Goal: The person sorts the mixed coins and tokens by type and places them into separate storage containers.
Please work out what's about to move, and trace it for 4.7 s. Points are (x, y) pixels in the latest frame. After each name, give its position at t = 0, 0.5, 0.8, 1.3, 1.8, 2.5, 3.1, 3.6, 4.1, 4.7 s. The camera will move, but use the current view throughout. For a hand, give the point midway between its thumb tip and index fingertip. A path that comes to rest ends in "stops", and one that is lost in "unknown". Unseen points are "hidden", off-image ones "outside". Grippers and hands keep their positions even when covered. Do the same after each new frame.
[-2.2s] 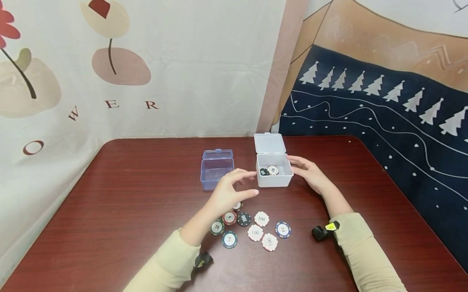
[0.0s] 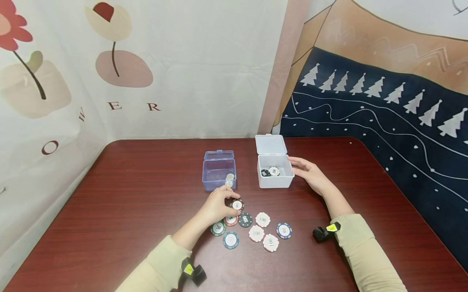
black poker chip with white center: (238, 205) (237, 207) (237, 206) (237, 206) (237, 206) (239, 209) (239, 208) (240, 205) (248, 199) (259, 185)
left hand: (233, 207) (234, 208) (234, 208) (233, 208) (234, 209) (236, 209) (237, 210) (238, 206) (246, 200) (257, 184)

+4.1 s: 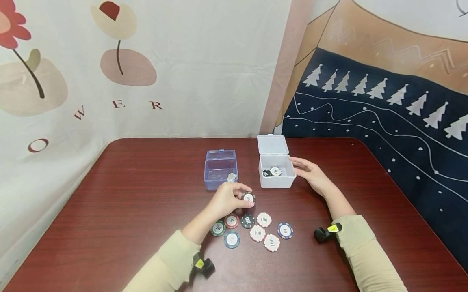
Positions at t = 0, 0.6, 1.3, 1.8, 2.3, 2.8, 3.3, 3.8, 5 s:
black poker chip with white center: (249, 198) (260, 184) (268, 169) (269, 164) (270, 164) hidden hidden hidden hidden
left hand: (247, 199) (258, 184) (266, 168) (266, 162) (267, 163) (268, 164) (268, 165) (267, 174) (253, 207)

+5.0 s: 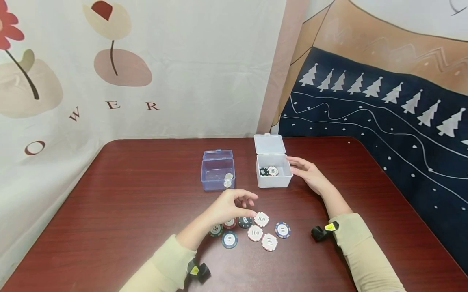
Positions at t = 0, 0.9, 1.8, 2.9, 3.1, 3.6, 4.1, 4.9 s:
black 100 poker chip: (246, 221) (245, 221) (245, 221) (254, 200) (259, 196) (267, 183) (269, 173) (270, 165)
left hand: (250, 207) (241, 222) (241, 224) (250, 203) (254, 198) (263, 184) (265, 174) (266, 164)

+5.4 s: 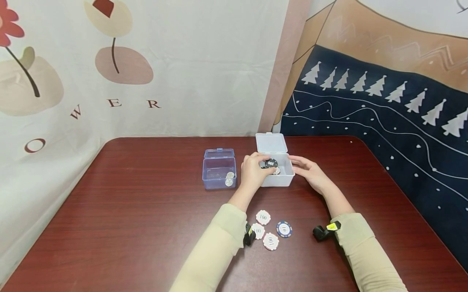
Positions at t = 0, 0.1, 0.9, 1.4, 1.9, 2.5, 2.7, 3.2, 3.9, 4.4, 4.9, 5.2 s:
left hand: (267, 163) (267, 163) (267, 162) (267, 169) (268, 184) (268, 203) (267, 208) (263, 216) (261, 219) (261, 219) (261, 217) (262, 214)

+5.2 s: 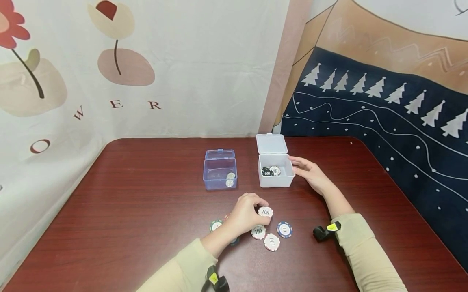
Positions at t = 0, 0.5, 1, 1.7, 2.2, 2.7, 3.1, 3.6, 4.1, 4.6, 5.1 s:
white 100 poker chip: (265, 213) (268, 206) (271, 194) (274, 181) (277, 170) (275, 165) (274, 163) (274, 165) (275, 171) stops
left hand: (262, 214) (265, 207) (267, 195) (272, 181) (274, 171) (272, 165) (271, 163) (272, 165) (271, 164) (275, 162) (277, 169)

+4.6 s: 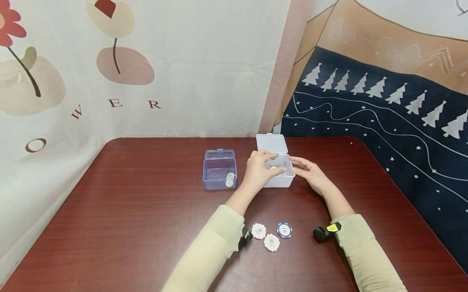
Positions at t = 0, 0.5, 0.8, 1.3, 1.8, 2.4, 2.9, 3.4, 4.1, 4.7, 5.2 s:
white 100 poker chip: (259, 231) (259, 231) (259, 231) (259, 231) (259, 231) (259, 231) (259, 231) (257, 233) (259, 228) (265, 217) (273, 206)
left hand: (276, 162) (277, 169) (274, 179) (269, 191) (266, 206) (260, 228) (254, 236) (254, 238) (255, 232) (262, 220) (270, 209)

